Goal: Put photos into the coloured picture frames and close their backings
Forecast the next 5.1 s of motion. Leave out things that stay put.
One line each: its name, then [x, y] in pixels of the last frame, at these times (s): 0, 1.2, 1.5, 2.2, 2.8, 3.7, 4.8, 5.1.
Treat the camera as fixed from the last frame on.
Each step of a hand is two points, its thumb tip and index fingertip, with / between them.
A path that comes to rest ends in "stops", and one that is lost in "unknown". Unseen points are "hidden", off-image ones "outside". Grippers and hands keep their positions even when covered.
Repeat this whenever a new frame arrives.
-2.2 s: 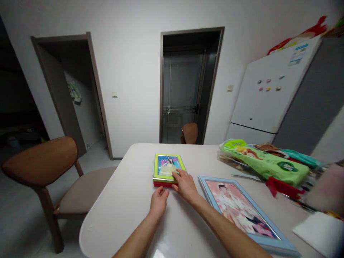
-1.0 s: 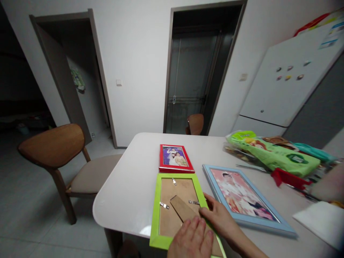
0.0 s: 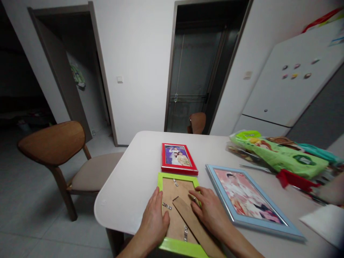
green picture frame: [183, 209] [184, 206] [182, 205] [188, 231] [188, 207] [193, 208] stops
tan backing board with stand: [182, 208] [182, 205] [182, 203] [177, 197] [137, 197] stops
photo of woman in yellow dress: hidden hidden hidden hidden [188, 206] [163, 198] [161, 188] [176, 194]
left hand: [165, 212]/[162, 192] [162, 210]/[162, 189] [163, 210]/[162, 189] [166, 190]/[167, 188] [130, 189]/[130, 186] [154, 190]/[152, 171] [160, 211]/[164, 190] [168, 195]/[169, 187]
right hand: [192, 201]/[186, 194] [185, 207]/[176, 199] [185, 226]/[181, 225] [184, 205]/[178, 193] [208, 202]/[206, 185] [210, 197]/[210, 184] [174, 186]/[169, 180] [191, 190]/[185, 185]

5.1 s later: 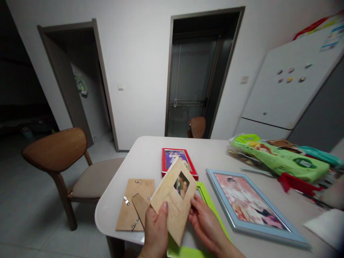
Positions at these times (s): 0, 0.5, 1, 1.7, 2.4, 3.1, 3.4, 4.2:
green picture frame: [197, 215] [197, 215] [197, 215] [197, 215] [197, 215] [193, 212] [191, 212] [188, 211]
tan backing board with stand: [136, 204] [136, 204] [136, 204] [134, 209] [191, 211] [192, 211] [190, 211] [183, 210]
photo of woman in yellow dress: [175, 200] [198, 217] [192, 214] [191, 214] hidden hidden hidden hidden
left hand: [168, 201]/[169, 193] [179, 233]/[177, 209] [183, 242]/[180, 213] [127, 238]/[131, 211] [186, 245]/[184, 224] outside/[186, 226] outside/[185, 228] outside/[185, 227]
right hand: [190, 196]/[185, 191] [208, 203]/[199, 198] [202, 199]/[202, 200] [148, 230]/[142, 206] [208, 238]/[201, 221] [207, 210]/[201, 206] [194, 197]/[190, 194] [178, 201]/[176, 205]

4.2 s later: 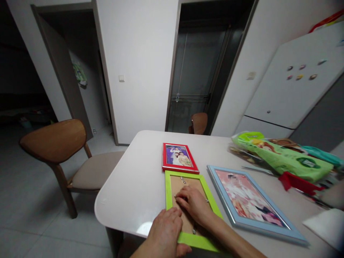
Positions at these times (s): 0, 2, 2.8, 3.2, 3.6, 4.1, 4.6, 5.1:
green picture frame: [190, 206] [243, 196] [250, 193] [250, 196] stops
tan backing board with stand: [187, 206] [226, 180] hidden hidden hidden hidden hidden hidden
red picture frame: [179, 157] [179, 157] [179, 157] [180, 157] [183, 174] [186, 212] [180, 207] [181, 209]
brown backing board with stand: hidden hidden hidden hidden hidden [189, 213] [181, 205] [181, 208]
purple wedding photo: [179, 156] [179, 156] [179, 156] [180, 156] [182, 172] hidden hidden hidden
left hand: [189, 255]/[185, 221] [244, 221]/[211, 187] [239, 218]/[237, 198] [175, 173]/[179, 164] [185, 194]/[183, 183] [170, 203]/[162, 180] [159, 205]/[157, 185] [159, 205]/[157, 185]

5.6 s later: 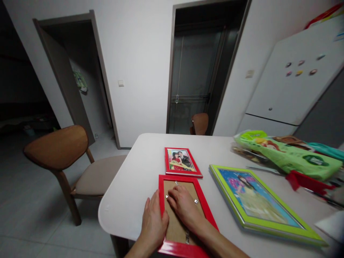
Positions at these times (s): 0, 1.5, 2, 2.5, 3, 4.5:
red picture frame: [185, 213] [188, 225] [190, 212] [195, 213] [192, 212] [191, 211]
brown backing board with stand: [183, 212] [183, 206] [144, 203] [145, 206] [139, 204] [139, 204]
purple wedding photo: hidden hidden [189, 212] [194, 211] [182, 186] [173, 193]
left hand: [162, 211]/[159, 190] [169, 201]/[168, 199] [134, 192]/[132, 200] [141, 195]/[139, 187] [186, 195]/[179, 173] [167, 197]/[165, 184]
right hand: [172, 194]/[170, 196] [191, 211]/[184, 198] [207, 206]/[203, 192] [211, 201]/[211, 187] [204, 198]/[206, 182] [192, 193]/[191, 188]

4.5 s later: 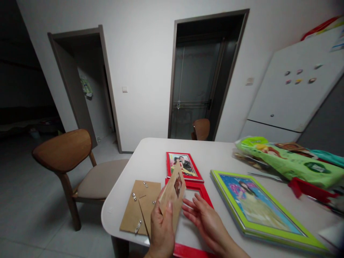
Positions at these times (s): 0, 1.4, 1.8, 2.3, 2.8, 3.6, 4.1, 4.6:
brown backing board with stand: [141, 206] [141, 206] [143, 206] [186, 213] [191, 213] [192, 213] [190, 211] [189, 210]
purple wedding photo: [175, 195] [191, 215] [193, 215] [193, 215] hidden hidden hidden hidden
left hand: [169, 198]/[167, 187] [168, 235]/[168, 205] [133, 240]/[137, 211] [187, 255]/[180, 216] [188, 242]/[185, 216] outside/[184, 221] outside/[184, 225] outside/[184, 227]
right hand: [193, 196]/[192, 192] [198, 200]/[198, 197] [145, 238]/[144, 212] [207, 244]/[196, 221] [210, 238]/[201, 219] [207, 210]/[201, 206] [199, 242]/[188, 236] [188, 215]/[178, 208]

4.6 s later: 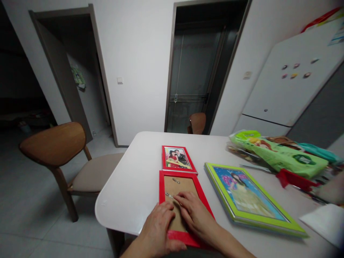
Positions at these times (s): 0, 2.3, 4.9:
red picture frame: [183, 204] hidden [242, 188]
red picture frame with couple photo: [178, 158] [178, 158] [176, 198]

